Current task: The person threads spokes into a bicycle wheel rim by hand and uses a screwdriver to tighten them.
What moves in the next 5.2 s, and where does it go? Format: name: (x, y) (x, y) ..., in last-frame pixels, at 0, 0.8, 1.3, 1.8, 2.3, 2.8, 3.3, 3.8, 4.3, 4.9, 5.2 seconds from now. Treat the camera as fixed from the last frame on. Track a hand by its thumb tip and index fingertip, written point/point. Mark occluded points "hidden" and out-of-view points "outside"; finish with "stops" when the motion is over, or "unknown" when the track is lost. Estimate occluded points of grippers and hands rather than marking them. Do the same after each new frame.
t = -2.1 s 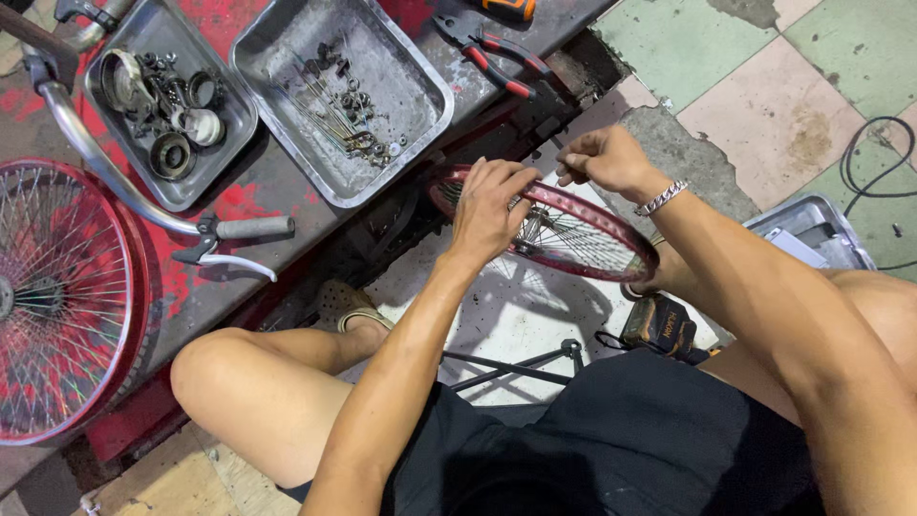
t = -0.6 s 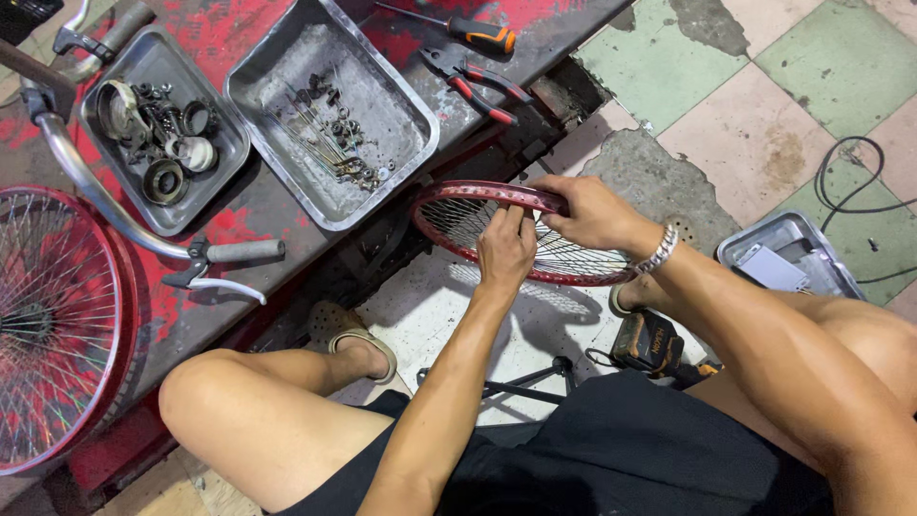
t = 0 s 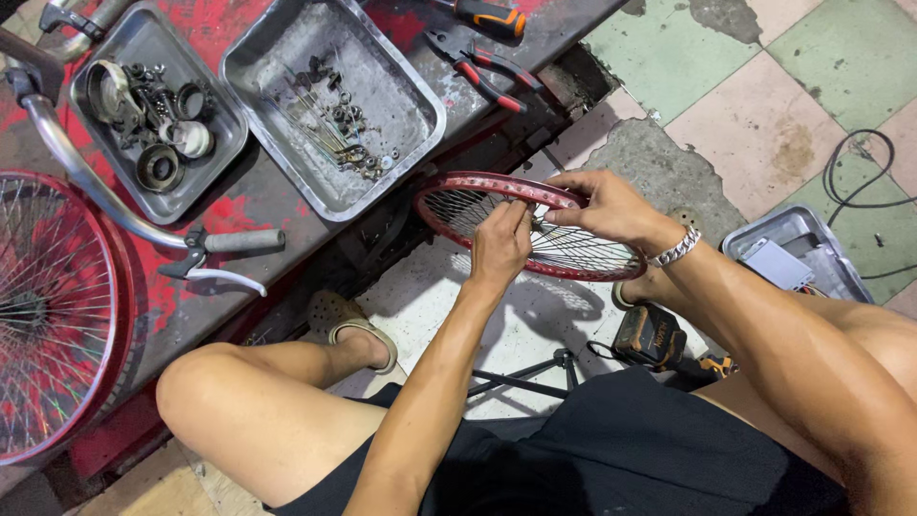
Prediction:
red spoked bicycle wheel: (533, 226) (533, 242) (536, 246) (537, 254) (526, 247) (524, 251) (526, 256) (528, 240) stops
left hand: (527, 210)/(529, 203) (526, 228)/(532, 218) (523, 237)/(520, 227) (399, 191)/(393, 178) (355, 162)/(357, 141) (354, 149)/(349, 134) (365, 148)/(358, 138) (500, 214)/(501, 198) (524, 236)/(514, 226) stops
right hand: (550, 218)/(542, 191) (548, 241)/(541, 213) (545, 257)/(536, 227) (551, 261)/(543, 232) (556, 267)/(540, 238) (553, 274)/(539, 245) (554, 278)/(539, 247) (547, 272)/(530, 238) (545, 270)/(530, 236) (540, 267)/(528, 234) (536, 269)/(526, 237)

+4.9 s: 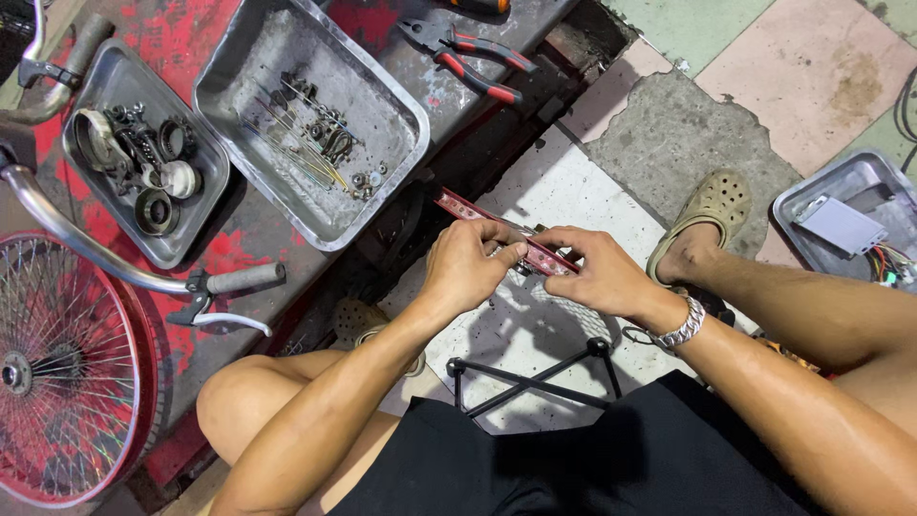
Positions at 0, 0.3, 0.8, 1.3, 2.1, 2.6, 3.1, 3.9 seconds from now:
red spoked bicycle wheel: (539, 258) (539, 259) (531, 258) (521, 257) (515, 255) (511, 260) stops
left hand: (525, 247)/(519, 239) (528, 249)/(514, 243) (521, 250)/(507, 243) (516, 247)/(509, 243) (531, 282)/(531, 276) (528, 265)/(535, 255) stops
right hand: (547, 284)/(534, 244) (543, 286)/(532, 247) (526, 276)/(527, 251) (539, 270)/(518, 249) (530, 272)/(522, 254) (526, 264)/(521, 249) (520, 261)/(516, 244) (513, 261)/(512, 247)

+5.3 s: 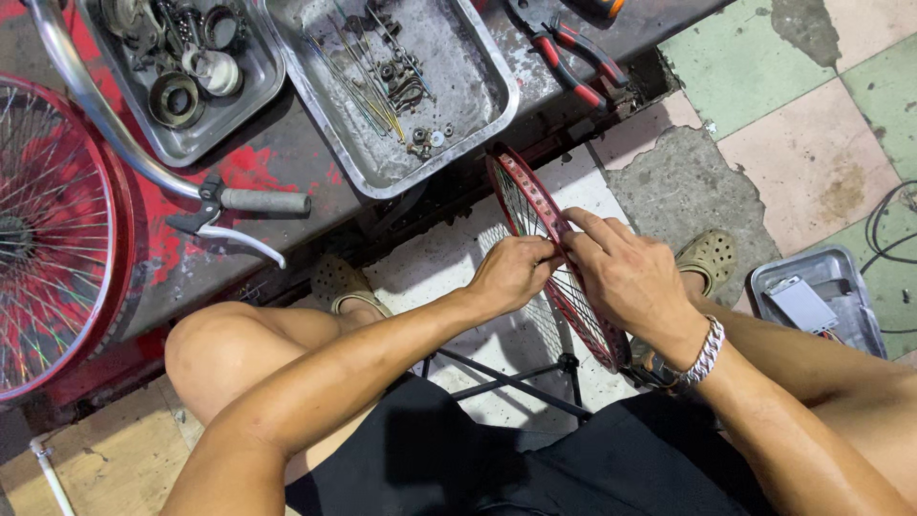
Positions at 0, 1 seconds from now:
left hand: (545, 261)/(557, 260) (561, 271)/(560, 269)
right hand: (573, 254)/(571, 239) (608, 69)/(638, 1)

